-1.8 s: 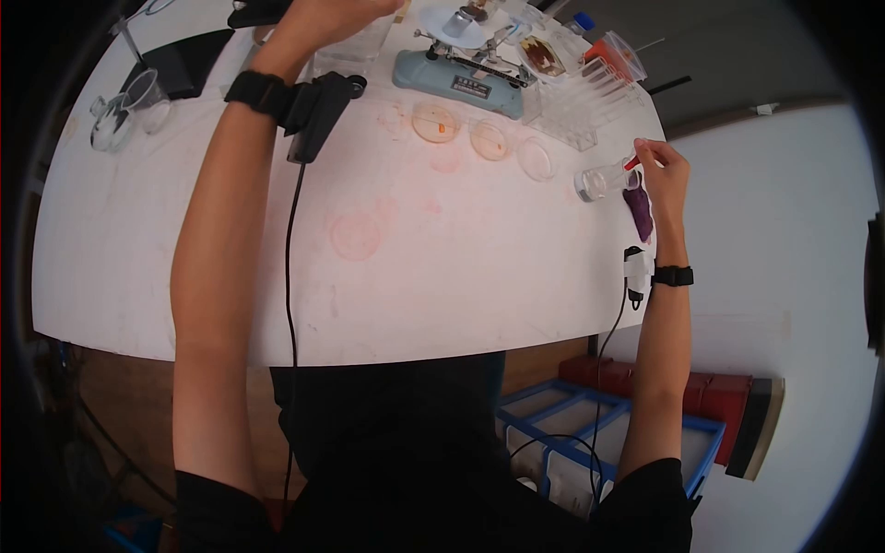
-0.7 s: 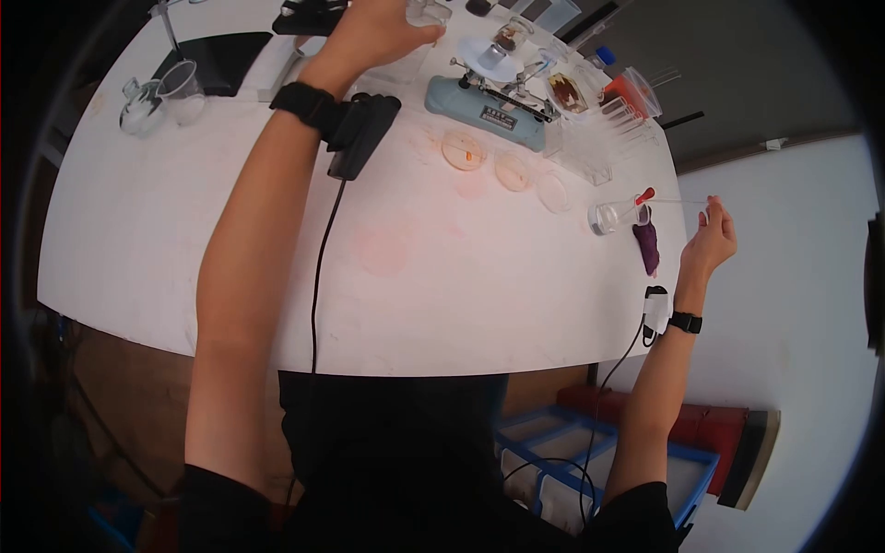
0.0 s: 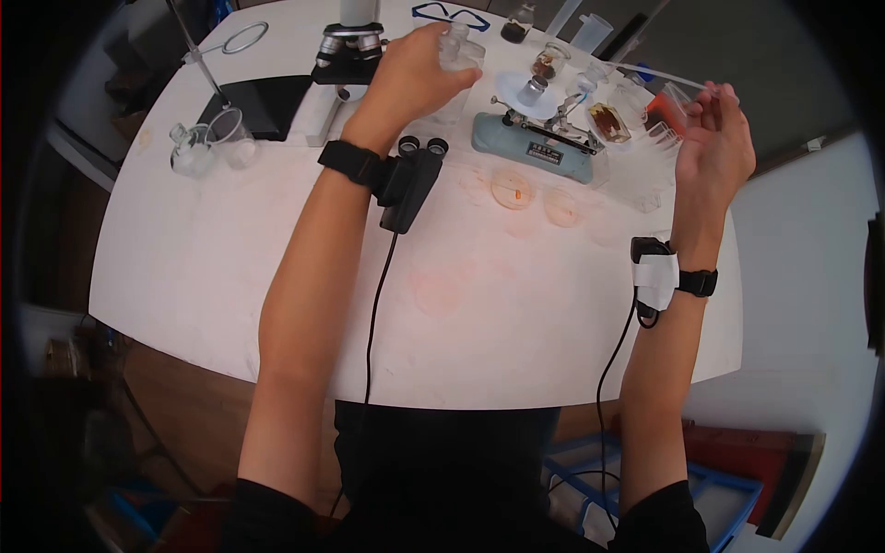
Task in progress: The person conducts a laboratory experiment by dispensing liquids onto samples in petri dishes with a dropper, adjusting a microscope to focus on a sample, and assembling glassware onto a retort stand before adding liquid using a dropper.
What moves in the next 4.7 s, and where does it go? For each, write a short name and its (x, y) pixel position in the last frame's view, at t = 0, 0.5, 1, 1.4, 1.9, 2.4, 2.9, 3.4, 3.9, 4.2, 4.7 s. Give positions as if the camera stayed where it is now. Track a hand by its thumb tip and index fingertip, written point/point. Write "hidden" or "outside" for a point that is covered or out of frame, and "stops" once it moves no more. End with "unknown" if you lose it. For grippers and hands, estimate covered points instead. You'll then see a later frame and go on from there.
clear plastic pipette: (664, 76) (588, 43) (486, 19) (483, 22) (470, 25) (470, 26) (483, 20) (474, 22) (481, 19) (493, 17) (500, 16)
right hand: (729, 93)/(721, 89) outside/(596, 1) outside outside (485, 18)/(487, 17) (483, 20)/(487, 22) (508, 5)/(512, 12) (483, 19)/(489, 23) (499, 13)/(504, 20) (523, 4)/(526, 10) outside/(548, 7)

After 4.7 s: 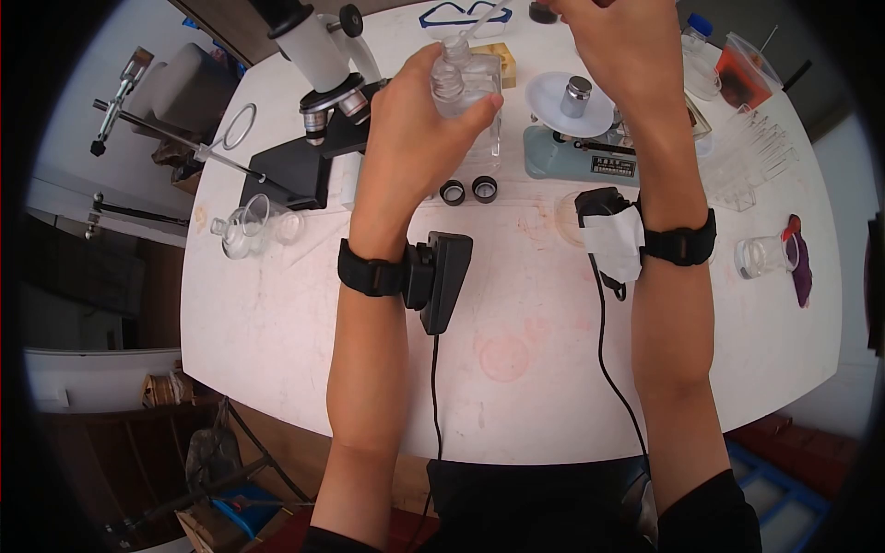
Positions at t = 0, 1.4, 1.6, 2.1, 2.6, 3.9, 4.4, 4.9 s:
clear plastic pipette: (487, 17) (496, 9) (498, 8) outside (770, 60) (820, 146) (814, 146) (814, 142)

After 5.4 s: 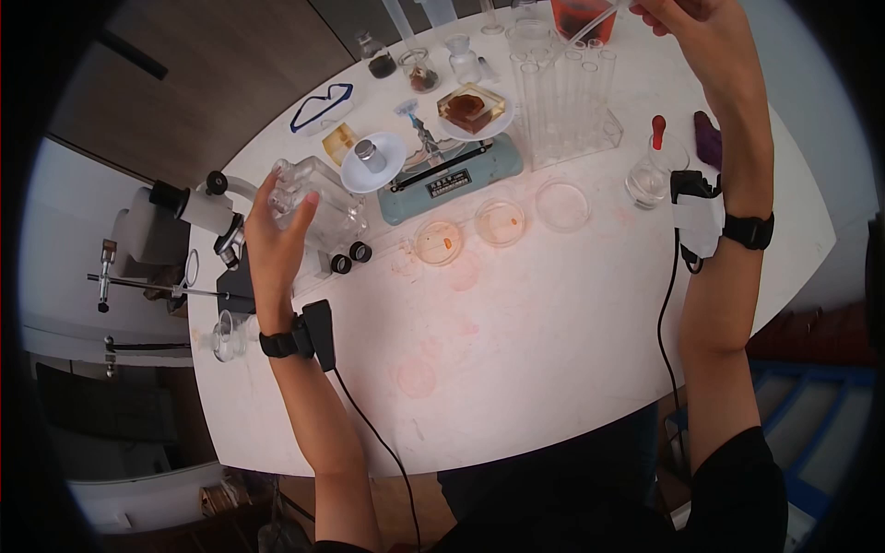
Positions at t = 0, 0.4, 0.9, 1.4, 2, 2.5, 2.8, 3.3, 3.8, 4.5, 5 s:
clear plastic pipette: (597, 22) (589, 23) (569, 38) (557, 48) (559, 51) (562, 51) stops
right hand: outside outside/(613, 2) (573, 8)/(582, 22) (559, 23)/(574, 35) (566, 21)/(576, 31) (570, 23)/(578, 37) (575, 12)/(580, 26) (585, 1)/(587, 16) (578, 16)/(580, 25) (579, 26)/(572, 17) (574, 24)/(570, 15)

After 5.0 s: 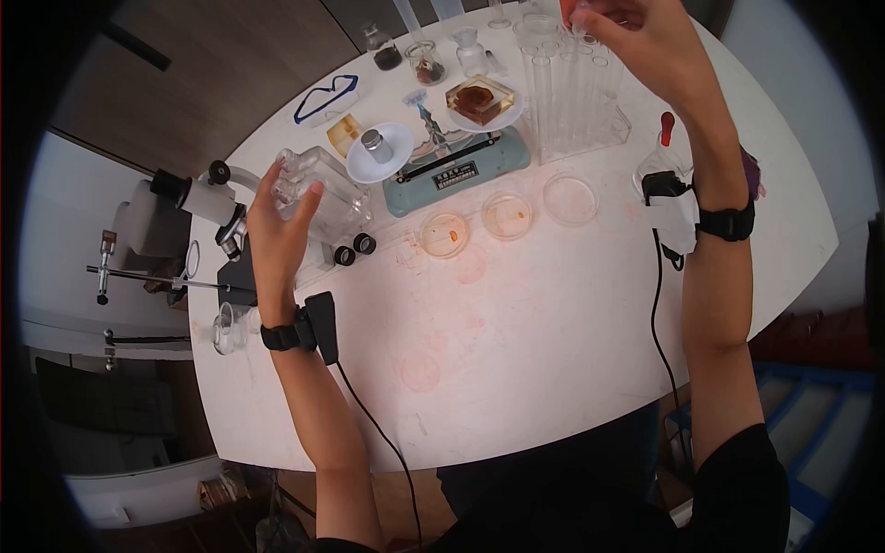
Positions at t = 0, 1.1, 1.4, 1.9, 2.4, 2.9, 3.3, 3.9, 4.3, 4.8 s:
right hand: (585, 15)/(581, 6) (596, 28)/(586, 26) (594, 27)/(588, 27) (594, 24)/(582, 19) stops

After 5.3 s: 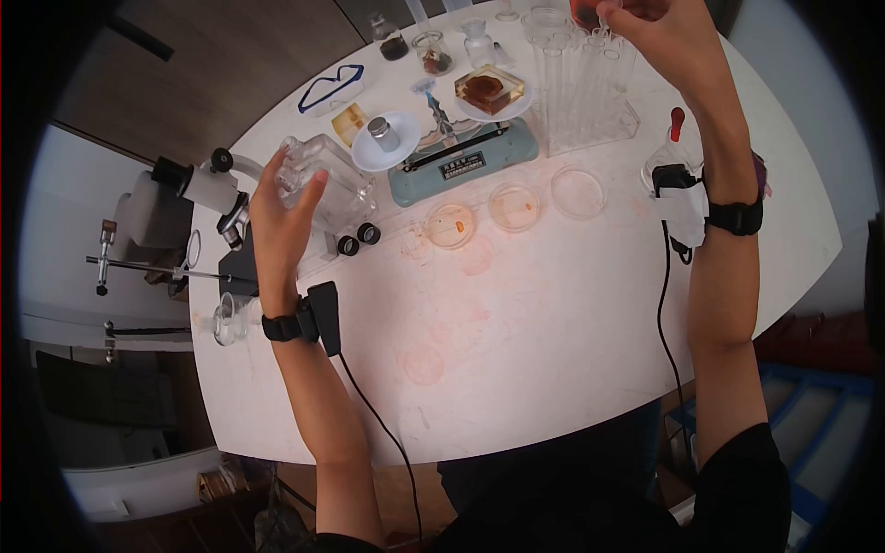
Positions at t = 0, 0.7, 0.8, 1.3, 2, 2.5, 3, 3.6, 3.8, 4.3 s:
clear plastic pipette: (603, 32) (604, 31) (602, 32) (636, 17) (722, 107) (685, 126) stops
glass test tube: (618, 82) (618, 82) (618, 82) (618, 82) (618, 82) (618, 82) (618, 82) (624, 69) (644, 52) (654, 95)
right hand: (608, 9)/(597, 5) (613, 8)/(599, 3) (614, 11)/(599, 6) outside (728, 51)/(729, 44) (706, 60)/(712, 55) (580, 59)/(587, 38) (588, 38)/(600, 32) (628, 11)/(641, 11) (633, 7)/(634, 1)

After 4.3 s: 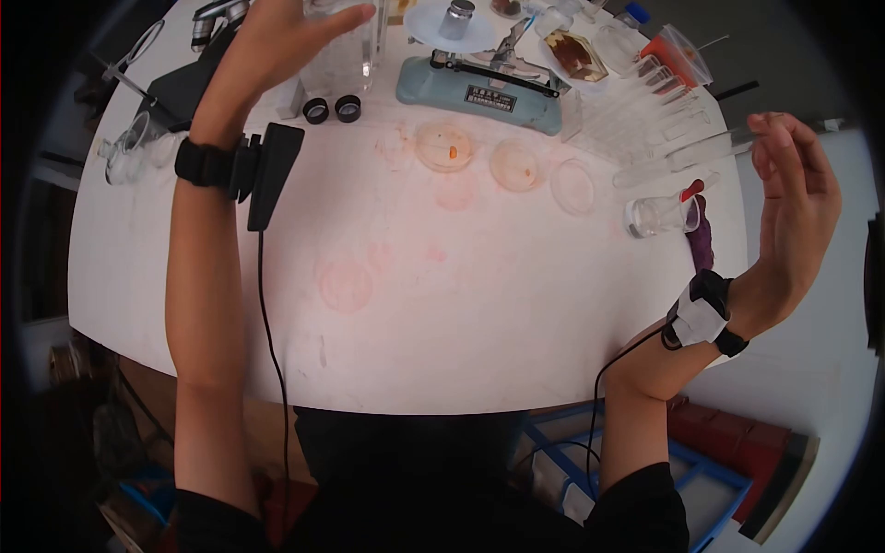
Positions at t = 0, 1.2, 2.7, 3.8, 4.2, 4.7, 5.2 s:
glass test tube: (680, 159) (685, 188) (616, 251) (617, 253) (618, 250) stops
right hand: (771, 120)/(764, 113) (761, 127)/(753, 118) (598, 198)/(604, 204) (586, 204)/(593, 204) stops

